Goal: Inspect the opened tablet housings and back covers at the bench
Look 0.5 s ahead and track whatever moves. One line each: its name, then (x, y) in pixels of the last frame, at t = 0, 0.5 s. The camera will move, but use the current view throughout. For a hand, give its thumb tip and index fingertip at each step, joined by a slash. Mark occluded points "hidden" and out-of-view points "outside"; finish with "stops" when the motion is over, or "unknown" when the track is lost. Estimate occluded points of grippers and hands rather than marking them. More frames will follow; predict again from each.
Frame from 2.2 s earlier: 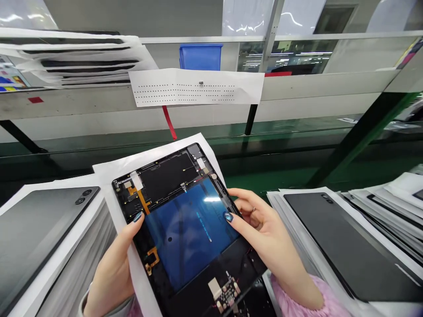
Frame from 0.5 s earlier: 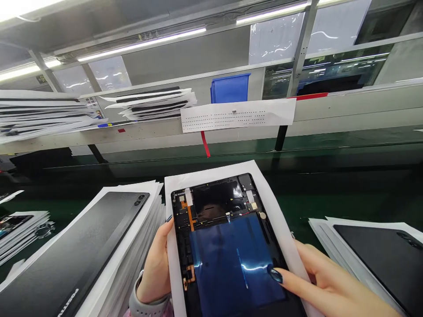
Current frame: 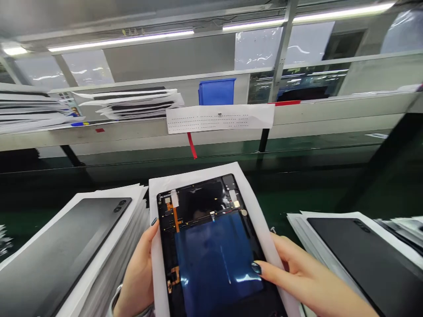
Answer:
white protective sheet: (158, 262) (167, 242)
left hand: (166, 227)/(167, 217) (167, 221)/(169, 205)

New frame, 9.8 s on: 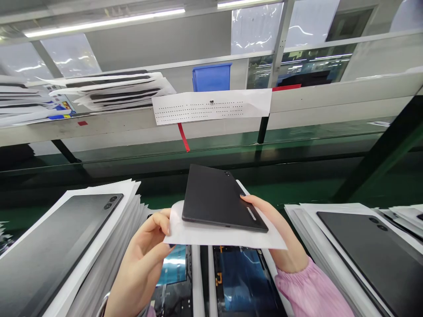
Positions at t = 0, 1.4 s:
black tablet housing with blue inner panel: (218, 201) (200, 231)
white protective sheet: (218, 236) (166, 259)
left hand: (174, 236)/(164, 238) (174, 232)/(177, 209)
right hand: (244, 207)/(236, 199) (220, 222)/(209, 212)

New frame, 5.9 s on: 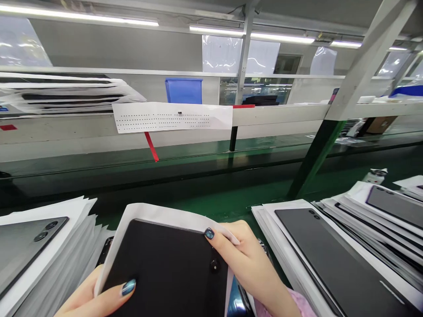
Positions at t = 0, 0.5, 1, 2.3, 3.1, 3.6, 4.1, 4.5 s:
black tablet housing with blue inner panel: (169, 282) (172, 279) (155, 272) (140, 245) (151, 268) (138, 263) (133, 262) (147, 262)
white protective sheet: (162, 214) (169, 217) (152, 191) (91, 290) (70, 244) (46, 264) (55, 292) outside
right hand: (204, 228)/(229, 252) (222, 227)/(231, 267) (216, 213)/(215, 217) (179, 239)/(172, 227) (171, 295)/(136, 290) (199, 290)/(163, 313) (197, 281)/outside (197, 233)/(195, 232)

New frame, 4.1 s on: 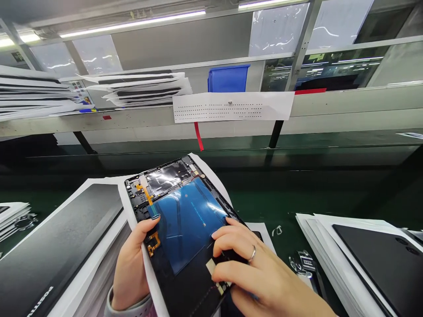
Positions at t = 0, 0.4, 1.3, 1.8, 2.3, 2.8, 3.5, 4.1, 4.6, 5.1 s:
black tablet housing with blue inner panel: (188, 233) (197, 236) (207, 235) (219, 249) (236, 241) (233, 239) (241, 242) (245, 246) (250, 250) (252, 250)
white protective sheet: (138, 237) (146, 258) (157, 263) (164, 267) (183, 242) (274, 203) (282, 200) (289, 205) (298, 203) (305, 208)
right hand: (246, 268)/(213, 288) (247, 224)/(242, 223) (239, 217)/(231, 199) (242, 218)/(231, 206) (256, 214)/(248, 200) (254, 214)/(245, 202) (261, 214)/(252, 199) (265, 217)/(255, 202) (272, 231)/(265, 206) (271, 235)/(264, 211)

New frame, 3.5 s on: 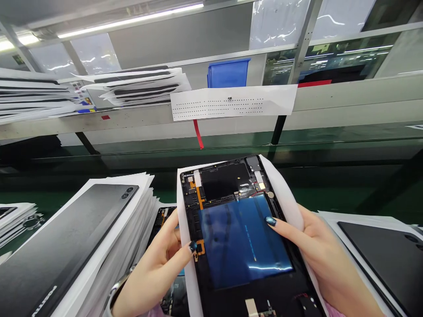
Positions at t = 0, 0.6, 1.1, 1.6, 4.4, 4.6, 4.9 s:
black tablet housing with blue inner panel: (243, 242) (247, 246) (252, 250) (254, 250) (246, 252) (240, 252) (237, 251)
white protective sheet: (286, 198) (292, 204) (302, 201) (310, 207) (297, 205) (282, 207) (271, 209)
left hand: (197, 236)/(196, 201) (191, 242)/(190, 200) (196, 248)/(189, 205) (201, 243)/(188, 206) (181, 248)/(176, 215) (183, 246)/(177, 215) (184, 241)/(181, 218)
right hand: (263, 213)/(254, 198) (268, 217)/(257, 201) (275, 231)/(267, 205) (273, 235)/(267, 210) unknown

